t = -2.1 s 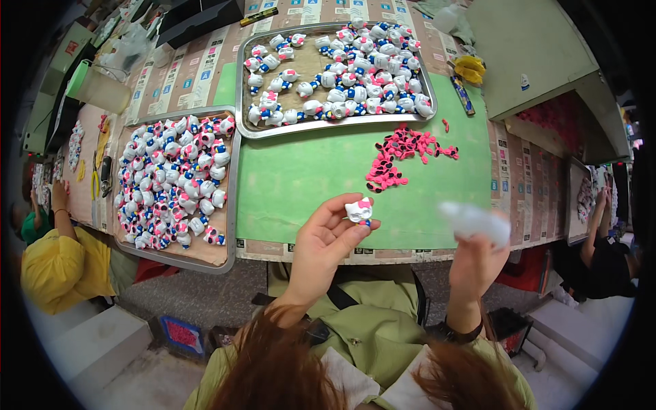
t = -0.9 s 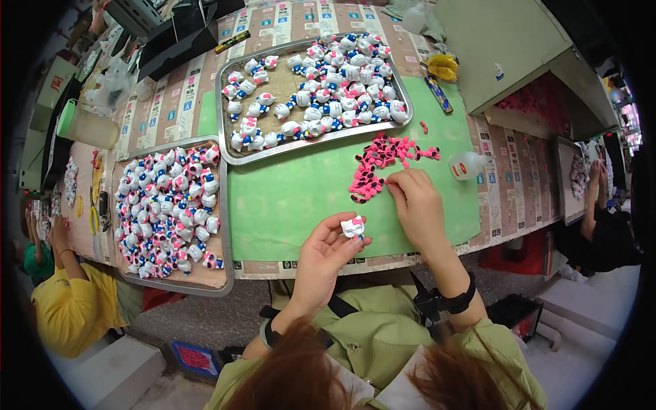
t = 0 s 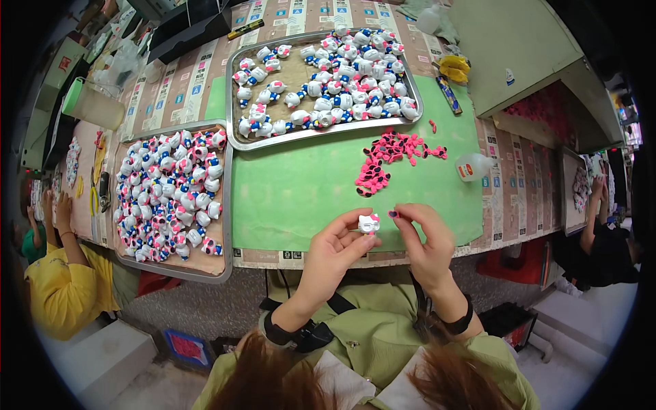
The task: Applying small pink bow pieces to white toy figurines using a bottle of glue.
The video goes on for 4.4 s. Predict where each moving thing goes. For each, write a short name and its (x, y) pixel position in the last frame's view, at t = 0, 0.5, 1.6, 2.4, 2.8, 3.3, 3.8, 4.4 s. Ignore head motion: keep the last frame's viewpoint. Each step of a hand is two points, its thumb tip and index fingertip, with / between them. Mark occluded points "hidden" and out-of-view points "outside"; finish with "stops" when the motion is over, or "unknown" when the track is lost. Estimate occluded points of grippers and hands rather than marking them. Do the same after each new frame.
white cat figurine: (369, 224) (369, 226) (378, 246) (351, 226) hidden hidden hidden hidden
small pink and black piece: (393, 214) (370, 228) (379, 253) (351, 232) hidden hidden hidden hidden
bunch of white cat figurines: (365, 96) (365, 96) (365, 96) (365, 96) (365, 96) (368, 81) (324, 107) (305, 113)
left hand: (371, 239)/(372, 213) (370, 240)/(370, 212) (374, 259)/(376, 233) (331, 224)/(329, 208) (206, 175)/(192, 154) (413, 103)/(408, 82) (356, 91)/(345, 84) (347, 93)/(331, 88)
right hand: (397, 225)/(397, 207) (391, 244)/(378, 225) (384, 257)/(386, 234) (369, 252)/(373, 224) (385, 225)/(385, 191) (421, 169)/(415, 156) (356, 130)/(339, 144) (381, 156)/(371, 152)

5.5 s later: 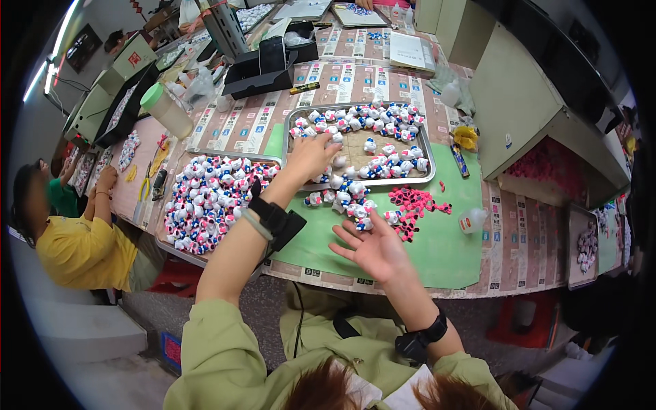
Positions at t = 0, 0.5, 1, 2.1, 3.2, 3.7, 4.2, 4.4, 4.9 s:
translucent glue bottle: (472, 220) (472, 220) (472, 220) (475, 221) (425, 266) (422, 273) (430, 271) stops
left hand: (335, 144)/(328, 143) (351, 175)/(345, 174) (343, 178)/(345, 172) (383, 229)/(389, 213) (363, 260)/(365, 239) (363, 262)/(368, 242) (362, 260)/(366, 240) (361, 259)/(368, 241) (359, 260)/(363, 239)
right hand: (375, 209)/(359, 212) (369, 198)/(352, 196) (367, 188)/(354, 184) (468, 223)/(483, 210) (407, 280)/(435, 256) (402, 288)/(432, 262) (411, 285)/(439, 262) unknown

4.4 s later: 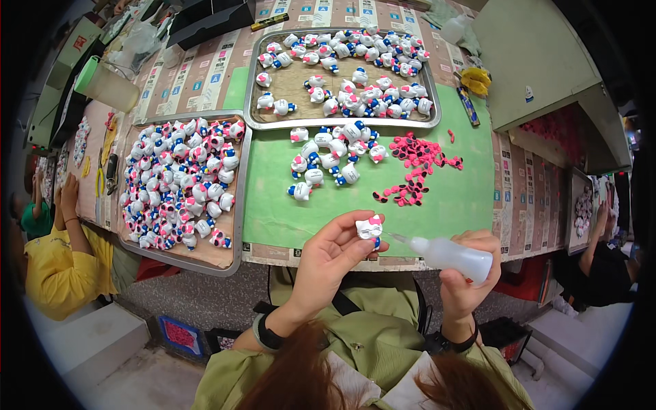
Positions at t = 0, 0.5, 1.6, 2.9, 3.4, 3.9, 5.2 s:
translucent glue bottle: (457, 259) (455, 258) (473, 184) stops
white cat figurine: (370, 229) (365, 229) (359, 225) (376, 230) (385, 235) (391, 247) (386, 243)
small pink and black piece: hidden hidden (423, 210) (424, 227) (397, 245) (392, 254) (379, 245)
left hand: (366, 241)/(371, 214) (364, 242)/(365, 212) (359, 235)/(360, 212) (374, 242)/(377, 218) (381, 248)/(383, 222) (385, 259)/(388, 232) (378, 249)/(391, 223)

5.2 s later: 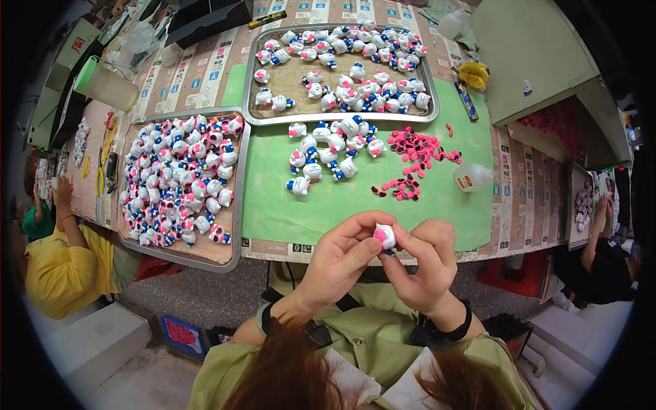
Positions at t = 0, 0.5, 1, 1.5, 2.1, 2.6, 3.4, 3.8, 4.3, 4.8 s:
translucent glue bottle: (472, 178) (472, 178) (481, 193) (454, 257) (448, 259) (453, 254) (473, 184) stops
white cat figurine: (299, 186) (299, 186) (346, 214) (372, 222) (372, 224) (373, 223) (353, 213) (366, 217) (381, 225) (389, 240)
small pink and black piece: hidden hidden hidden hidden hidden hidden hidden (416, 192) (381, 228) (387, 247)
left hand: (377, 243)/(389, 217) (239, 178)/(222, 160) (335, 212)/(341, 195) (375, 240)/(371, 207) (376, 242)/(373, 210) (373, 239)/(371, 210) (355, 227)/(349, 200) (367, 231)/(364, 205) (383, 238)/(381, 210) (383, 251)/(387, 228)
right hand: (387, 253)/(395, 229) (492, 210)/(531, 200) (477, 195)/(484, 175) (430, 279)/(464, 242) (424, 277)/(455, 243) (431, 275)/(463, 241) (472, 200)/(492, 196) (421, 201)/(424, 194) (399, 241)/(394, 227) (395, 248)/(395, 232)

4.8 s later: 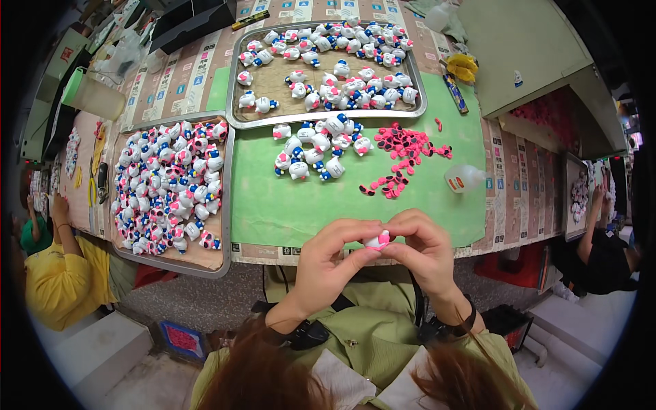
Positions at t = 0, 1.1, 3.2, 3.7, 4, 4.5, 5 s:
translucent glue bottle: (462, 179) (462, 179) (435, 251) (444, 250) (441, 249) (476, 190) (462, 179)
small pink and black piece: (377, 248) (365, 236) hidden hidden hidden hidden hidden
white cat figurine: (298, 170) (298, 170) (357, 219) (356, 218) (357, 220) (345, 212) (348, 211)
left hand: (373, 252)/(376, 228) (357, 235)/(373, 210) (361, 236)/(355, 202) (360, 236)/(355, 204) (360, 236)/(355, 206) (351, 230)/(343, 199) (351, 226)/(345, 198)
right hand: (385, 249)/(385, 232) (377, 248)/(380, 225) (411, 274)/(446, 237) (422, 271)/(454, 235) (419, 270)/(452, 235) (468, 197)/(486, 188) (418, 189)/(423, 177)

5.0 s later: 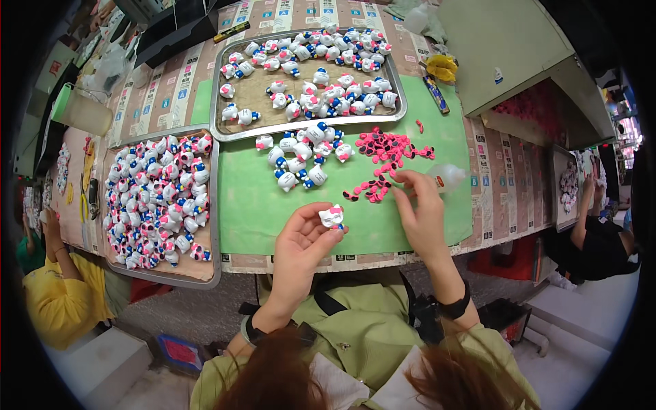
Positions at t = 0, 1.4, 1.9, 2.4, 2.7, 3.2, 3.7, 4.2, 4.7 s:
translucent glue bottle: (446, 178) (446, 178) (446, 178) (446, 178) (446, 178) (446, 178) (446, 178) (448, 175) (422, 236)
white cat figurine: (332, 217) (357, 236) (369, 251) (366, 244) (363, 243) (360, 243) (161, 194) hidden hidden
small pink and black piece: (393, 174) (360, 241) (369, 259) (366, 252) (359, 242) (354, 245) hidden hidden hidden
white cat figurine: (286, 180) (286, 180) (286, 180) (286, 180) (286, 180) (286, 180) (286, 180) (310, 199) (335, 219)
left hand: (335, 232)/(329, 204) (360, 248)/(361, 219) (363, 265)/(365, 242) (359, 256)/(360, 229) (349, 242)/(365, 225) (353, 246)/(364, 222) (179, 195)/(165, 186) (291, 191)/(292, 171) (338, 232)/(335, 203)
right hand: (402, 191)/(405, 179) (381, 247)/(374, 233) (373, 259)/(377, 241) (367, 260)/(373, 232) (359, 263)/(368, 226) (365, 258)/(364, 232) (406, 238)/(415, 213) (443, 184)/(459, 158) (407, 253)/(427, 216)

